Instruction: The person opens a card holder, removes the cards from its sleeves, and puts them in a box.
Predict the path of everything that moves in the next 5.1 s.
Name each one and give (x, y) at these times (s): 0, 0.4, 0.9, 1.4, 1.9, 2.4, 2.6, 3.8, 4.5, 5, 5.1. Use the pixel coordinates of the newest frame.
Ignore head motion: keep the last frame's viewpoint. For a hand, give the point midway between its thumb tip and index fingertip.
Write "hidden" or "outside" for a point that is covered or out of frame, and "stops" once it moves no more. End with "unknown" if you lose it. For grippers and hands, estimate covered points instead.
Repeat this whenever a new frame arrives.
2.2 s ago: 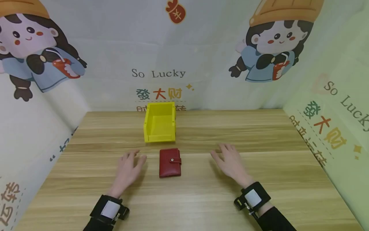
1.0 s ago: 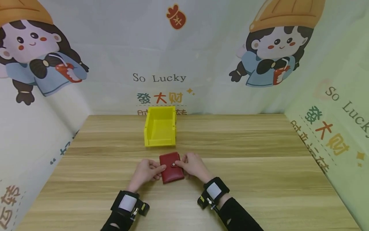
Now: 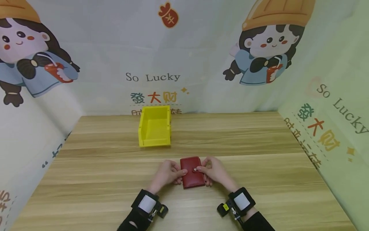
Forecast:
red leather card holder: (192, 173) (198, 174) stops
right hand: (194, 164) (200, 166) (201, 167) (196, 172) (196, 168) (197, 169) (198, 169) (215, 168) (219, 171) (213, 166) (210, 165)

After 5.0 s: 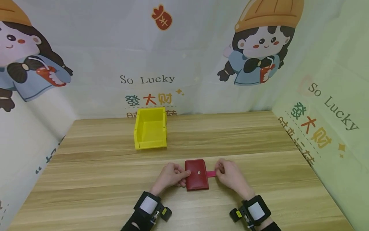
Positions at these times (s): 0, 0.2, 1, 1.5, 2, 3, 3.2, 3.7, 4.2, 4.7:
red leather card holder: (197, 175) (196, 175) (197, 175) (196, 175) (196, 174) (191, 179) (186, 179) stops
right hand: (210, 166) (207, 165) (200, 167) (199, 168) (198, 168) (181, 165) (178, 167) (174, 171) (173, 174) (186, 166)

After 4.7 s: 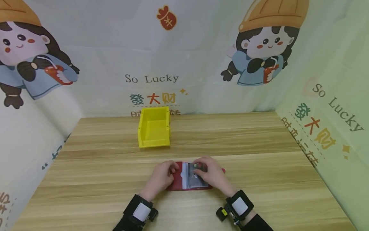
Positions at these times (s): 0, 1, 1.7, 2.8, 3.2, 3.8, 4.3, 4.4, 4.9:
black VIP card: (196, 176) (196, 176) (196, 176) (196, 173) (195, 173) (193, 173) (192, 172) (192, 172) (186, 173)
left hand: (171, 169) (183, 164) (184, 164) (185, 166) (184, 167) (183, 166) (183, 168) (183, 167) (178, 167)
right hand: (188, 164) (195, 169) stops

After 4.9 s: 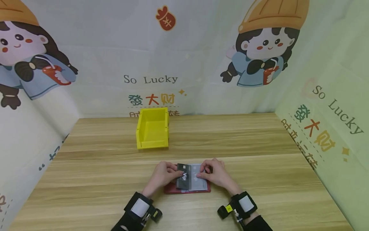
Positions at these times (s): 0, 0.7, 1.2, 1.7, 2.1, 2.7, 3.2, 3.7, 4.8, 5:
black VIP card: (183, 176) (169, 161) (154, 141) (155, 133) (157, 129) (159, 132) stops
left hand: (177, 169) (162, 154) (148, 138) (148, 130) (152, 127) (155, 130) (156, 135) (157, 136) (157, 132) (167, 145)

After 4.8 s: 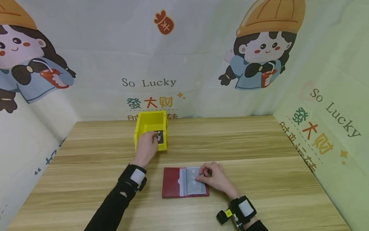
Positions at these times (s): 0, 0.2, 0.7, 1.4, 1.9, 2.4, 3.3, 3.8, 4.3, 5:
left hand: (156, 135) (166, 148) (178, 168) (184, 173) (184, 174) (183, 172) (174, 166) (169, 170) (166, 169) (179, 168)
right hand: (193, 173) (192, 170) (191, 167) (191, 168) (191, 167) (193, 166) (181, 170) (177, 176) (175, 174) (188, 169)

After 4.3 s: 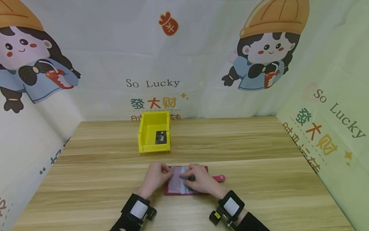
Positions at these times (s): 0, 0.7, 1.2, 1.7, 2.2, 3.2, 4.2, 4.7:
left hand: (169, 169) (182, 168) (184, 168) (184, 168) (184, 170) (183, 172) (181, 174) (178, 171)
right hand: (178, 174) (191, 169) (194, 171) stops

